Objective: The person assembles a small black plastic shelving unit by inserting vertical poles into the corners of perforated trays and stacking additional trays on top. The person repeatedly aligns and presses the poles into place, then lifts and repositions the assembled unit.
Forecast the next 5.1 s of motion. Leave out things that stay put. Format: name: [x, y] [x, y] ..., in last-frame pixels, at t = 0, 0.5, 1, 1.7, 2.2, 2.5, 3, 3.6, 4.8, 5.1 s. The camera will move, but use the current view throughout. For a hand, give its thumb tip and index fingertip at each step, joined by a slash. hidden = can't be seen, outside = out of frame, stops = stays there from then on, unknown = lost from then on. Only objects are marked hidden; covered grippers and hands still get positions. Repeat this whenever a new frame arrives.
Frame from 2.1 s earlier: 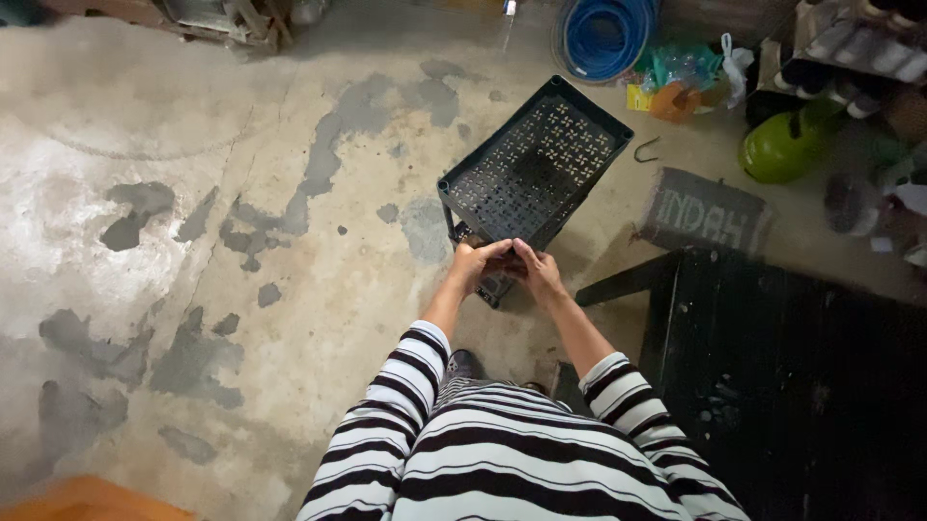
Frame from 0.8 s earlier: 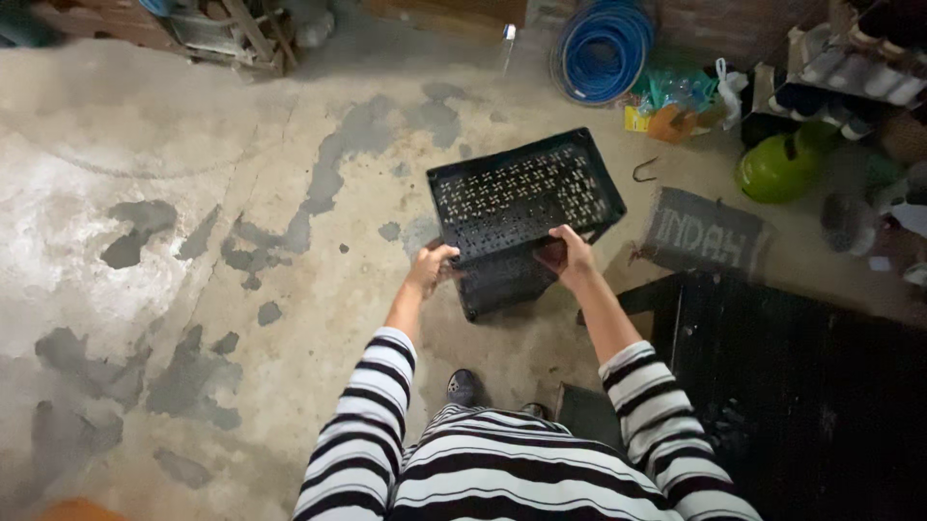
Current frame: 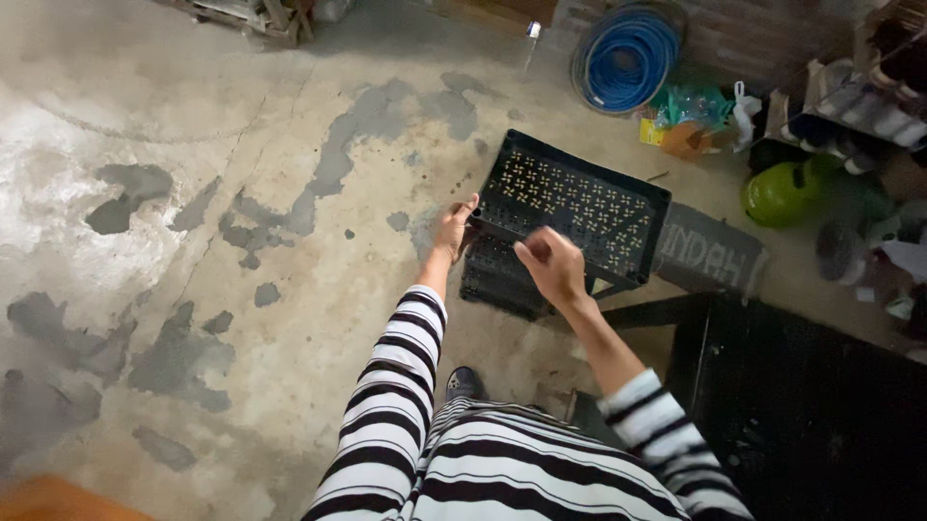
left hand: [472, 197]/[475, 207] [482, 230]/[484, 216] [487, 233]/[488, 222] [488, 235]/[495, 228] [487, 235]/[491, 225] [477, 217]/[493, 223] [486, 215]/[494, 220] [482, 219]/[487, 227] [646, 279]/[661, 251] [638, 267]/[646, 248]
right hand: [521, 246]/[531, 248] [484, 228]/[485, 208] [488, 229]/[475, 201] [489, 230]/[478, 203] [488, 230]/[477, 203] [490, 233]/[487, 199] [492, 233]/[489, 204] [492, 239]/[483, 218] [659, 257]/[661, 251] [652, 255]/[643, 256]

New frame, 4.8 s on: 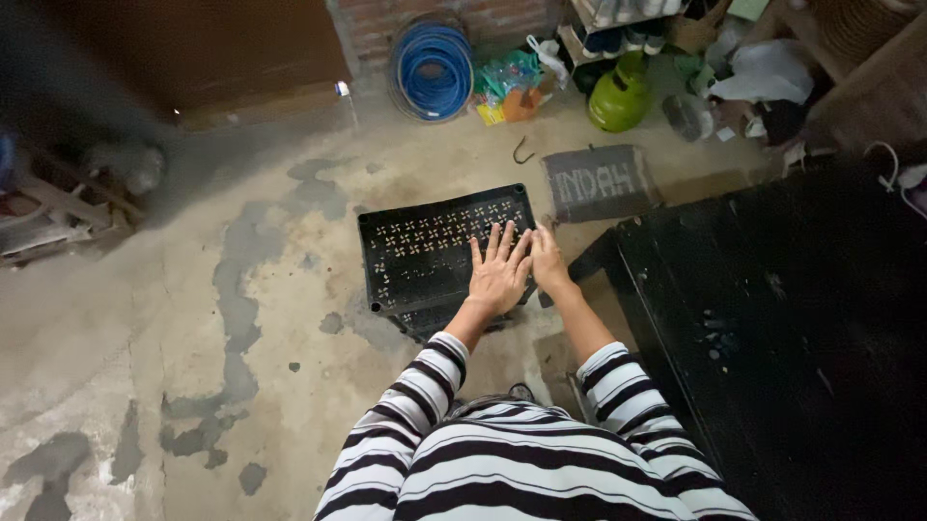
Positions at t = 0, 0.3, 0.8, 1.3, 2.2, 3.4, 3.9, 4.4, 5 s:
left hand: [529, 261]/[527, 230] [520, 254]/[518, 232] [519, 260]/[518, 242] [507, 216]/[499, 184] [511, 200]/[509, 195] [357, 226]/[371, 219] [359, 230]/[364, 218] [342, 288]/[374, 264] [352, 288]/[378, 271]
right hand: [535, 231]/[536, 223] [529, 232]/[527, 235] [532, 231]/[530, 233] [519, 201]/[519, 200] [519, 191]/[513, 209] [366, 218]/[372, 215] [357, 213]/[368, 208] [355, 287]/[350, 257] [351, 278]/[366, 281]

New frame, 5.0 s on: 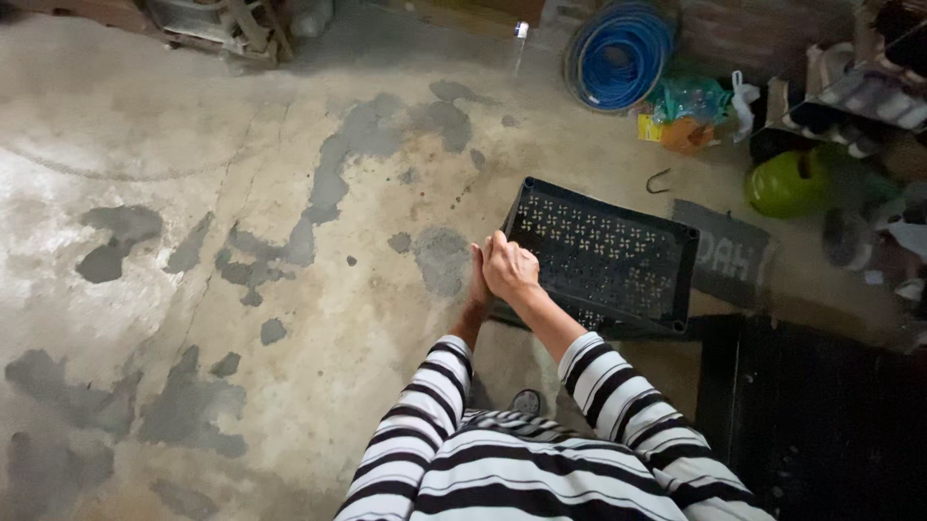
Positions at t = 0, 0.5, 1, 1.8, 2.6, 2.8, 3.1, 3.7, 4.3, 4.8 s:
black plastic shelving unit: [594, 260] [589, 256] [581, 269] [583, 272] [583, 276] [581, 276] [586, 266] [590, 268] [582, 275] [578, 270]
left hand: [473, 247]/[504, 244] [479, 247]/[504, 238] [498, 236]/[490, 249] [495, 235]/[492, 243] [516, 189]/[507, 192] [519, 183]/[510, 186] [519, 186]/[498, 174] [490, 242]/[489, 237] [502, 299]/[496, 272] [497, 263]/[497, 248]
right hand: [487, 242]/[496, 250] [487, 246]/[494, 248] [641, 270]/[658, 256] [681, 302]/[674, 303] [694, 241]/[682, 249] [692, 238]/[681, 245] [702, 237]/[696, 234] [692, 308]/[678, 299] [629, 347]/[635, 333] [642, 322]/[645, 312]

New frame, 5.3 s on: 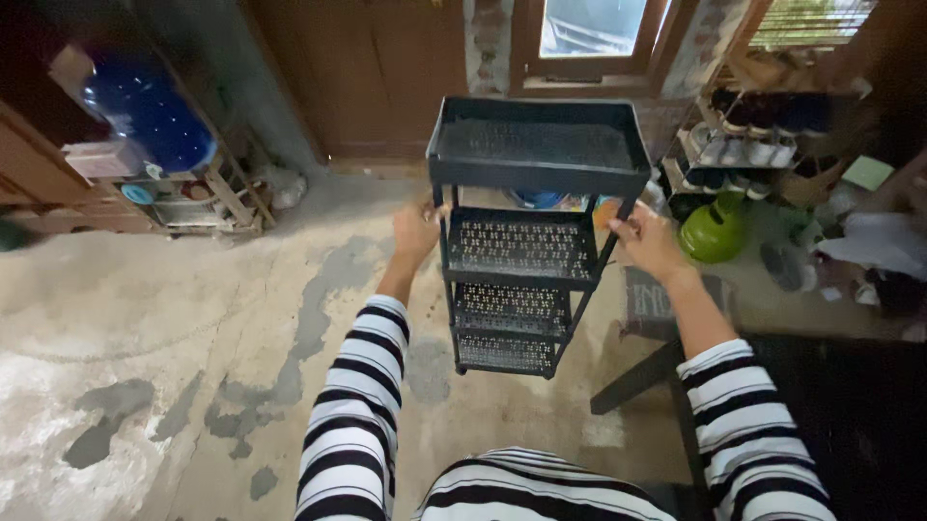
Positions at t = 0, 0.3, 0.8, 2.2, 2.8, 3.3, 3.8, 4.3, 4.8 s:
black plastic shelving unit: [524, 232] [523, 196] [528, 168] [534, 170] [517, 250] [511, 282] [511, 294] [509, 301] [523, 304]
left hand: [443, 209]/[436, 195] [430, 149]/[419, 135] [416, 53]/[398, 42] [409, 28]/[399, 28] [432, 231]/[430, 220] [442, 289]/[439, 283] [445, 308]/[439, 299] [451, 323]/[432, 303] [438, 305]/[423, 287]
right hand: [612, 222]/[618, 213] [627, 160]/[631, 144] [666, 60]/[696, 30] [700, 32]/[705, 19] [607, 246]/[608, 235] [578, 310]/[586, 305] [566, 328]/[581, 335] [570, 342]/[574, 337] [602, 310]/[609, 303]

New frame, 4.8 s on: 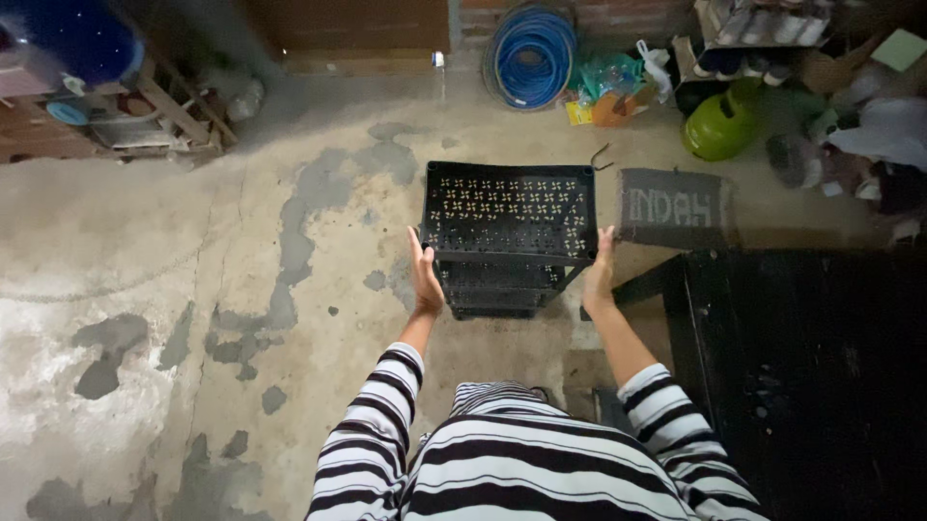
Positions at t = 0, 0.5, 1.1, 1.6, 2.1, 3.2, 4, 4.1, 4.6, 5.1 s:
small black plastic cap: hidden hidden hidden hidden hidden [824, 382] [840, 310] [801, 288] [596, 256] [507, 253]
left hand: [426, 249]/[407, 227] [432, 249]/[412, 225] [587, 269]/[570, 216] [804, 356]/[814, 315] [822, 379]/[838, 354] [817, 379]/[820, 376] [819, 317]/[817, 308] [782, 301]/[779, 293] [589, 269]/[585, 255] [511, 267]/[503, 257]
right hand: [608, 238]/[615, 227] [620, 243]/[627, 227] [673, 293]/[670, 255] [839, 372]/[835, 343] [865, 407]/[881, 393] [827, 387]/[833, 378] [845, 319]/[843, 306] [808, 300]/[806, 285] [609, 251]/[598, 242] [515, 252]/[510, 244]

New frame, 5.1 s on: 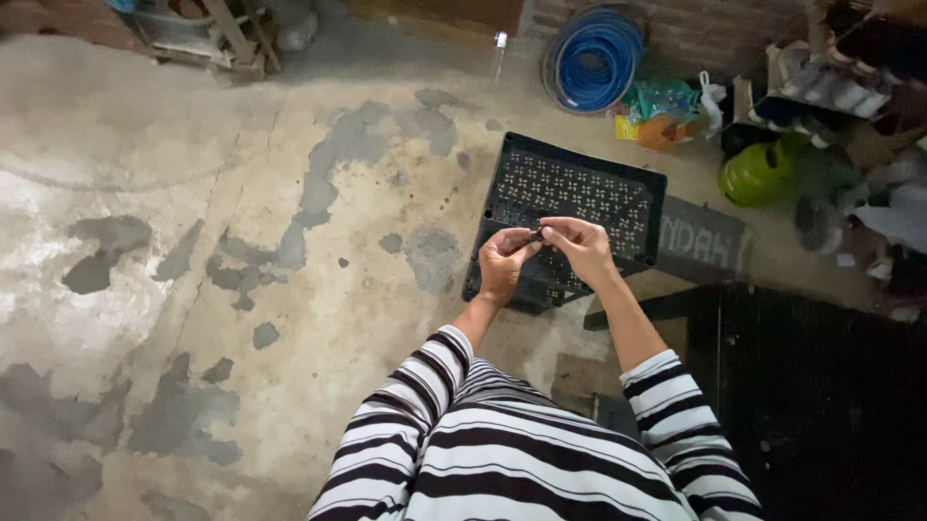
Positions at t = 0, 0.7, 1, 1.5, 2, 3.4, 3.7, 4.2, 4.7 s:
small black plastic cap: [537, 232] [517, 227] [514, 226] [513, 226] [515, 230] [520, 235] [518, 224] [518, 212] [514, 215]
left hand: [536, 246]/[530, 235] [515, 237]/[510, 232] [514, 238]/[508, 233] [505, 229]/[501, 223] [500, 237]/[500, 231] [508, 242]/[507, 237] [517, 238]/[514, 227] [494, 215]/[456, 211] [506, 216]/[486, 211]
right hand: [547, 232]/[543, 223] [521, 226]/[519, 214] [518, 225]/[515, 213] [519, 229]/[516, 212] [519, 234]/[518, 213] [528, 233]/[523, 220] [523, 220]/[521, 209] [515, 217]/[521, 206] [519, 219]/[521, 217]

